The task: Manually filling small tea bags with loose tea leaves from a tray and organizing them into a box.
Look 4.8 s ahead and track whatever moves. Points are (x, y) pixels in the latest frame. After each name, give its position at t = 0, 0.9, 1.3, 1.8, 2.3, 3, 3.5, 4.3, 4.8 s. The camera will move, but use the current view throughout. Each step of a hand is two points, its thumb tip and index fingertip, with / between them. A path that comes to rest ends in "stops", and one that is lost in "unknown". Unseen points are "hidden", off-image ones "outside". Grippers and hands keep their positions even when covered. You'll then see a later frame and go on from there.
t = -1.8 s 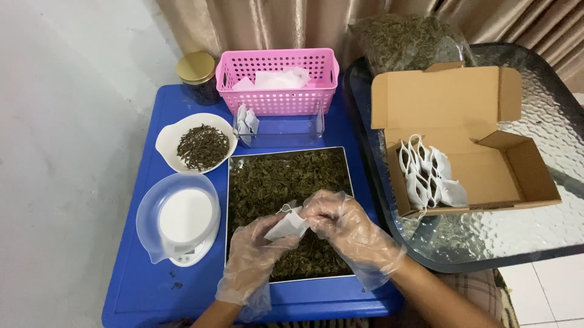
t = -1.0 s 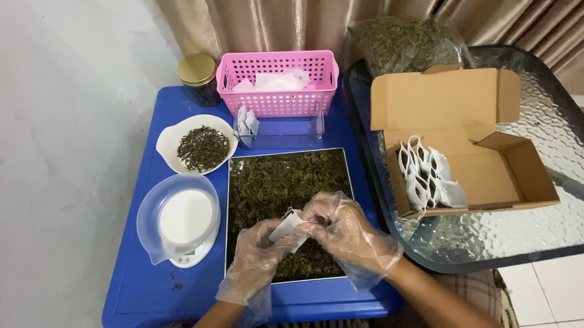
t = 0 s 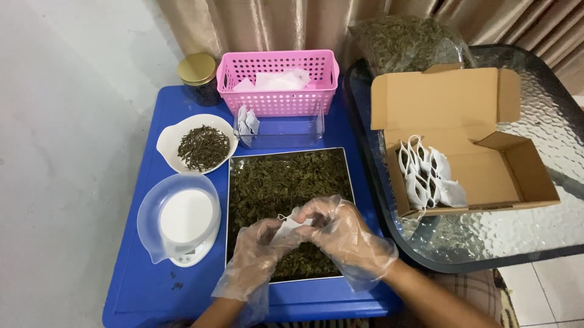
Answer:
small white drawstring tea bag: (288, 230) (292, 240) (293, 226) (297, 229) (294, 232) (288, 232) (259, 203) (266, 212) (281, 220)
left hand: (299, 242)/(294, 232) (291, 232)/(286, 234) (296, 237)/(290, 229) (300, 241)/(297, 230) (302, 242)/(299, 243) (299, 239)/(297, 238) (258, 215)/(258, 198) (260, 218)/(266, 201) (268, 226)/(278, 207)
right hand: (295, 231)/(297, 223) (295, 235)/(301, 233) (314, 221)/(304, 215) (299, 221)/(306, 223) (292, 232)/(292, 228) (337, 230)/(310, 212) (313, 218)/(309, 224) (291, 225)/(299, 225) (307, 215)/(309, 224)

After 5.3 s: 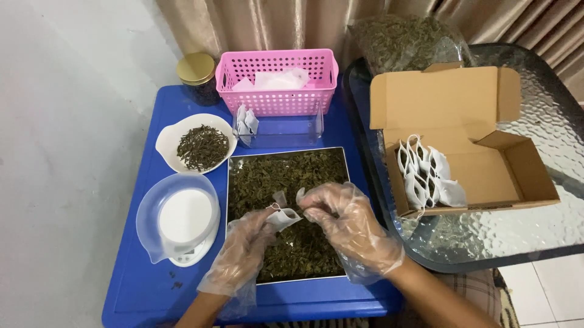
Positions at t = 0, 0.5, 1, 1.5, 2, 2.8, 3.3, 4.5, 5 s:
small white drawstring tea bag: (283, 219) (290, 225) (286, 217) (286, 225) (293, 238) (290, 228) (289, 227) (183, 219) (183, 221)
left hand: (271, 229)/(282, 208) (279, 232)/(290, 215) (282, 229)/(293, 214) (291, 238)/(293, 227) (293, 237)/(285, 239) (288, 229)/(284, 230) (282, 227)/(279, 228) (168, 207)/(185, 207) (163, 198)/(172, 206)
right hand: (305, 209)/(301, 208) (299, 218)/(300, 216) (293, 230)/(290, 216) (295, 224)/(301, 220) (301, 222)/(290, 225) (288, 238)/(287, 229) (279, 249)/(278, 232) (287, 238)/(280, 230) (277, 240)/(270, 230)

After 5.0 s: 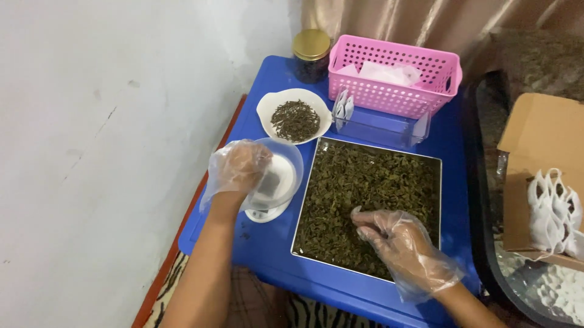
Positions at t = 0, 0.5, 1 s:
left hand: (258, 157)/(262, 166) (281, 158)/(281, 153) (275, 149)/(268, 144)
right hand: (361, 229)/(353, 218) (320, 174)/(317, 161) (322, 167)/(320, 158)

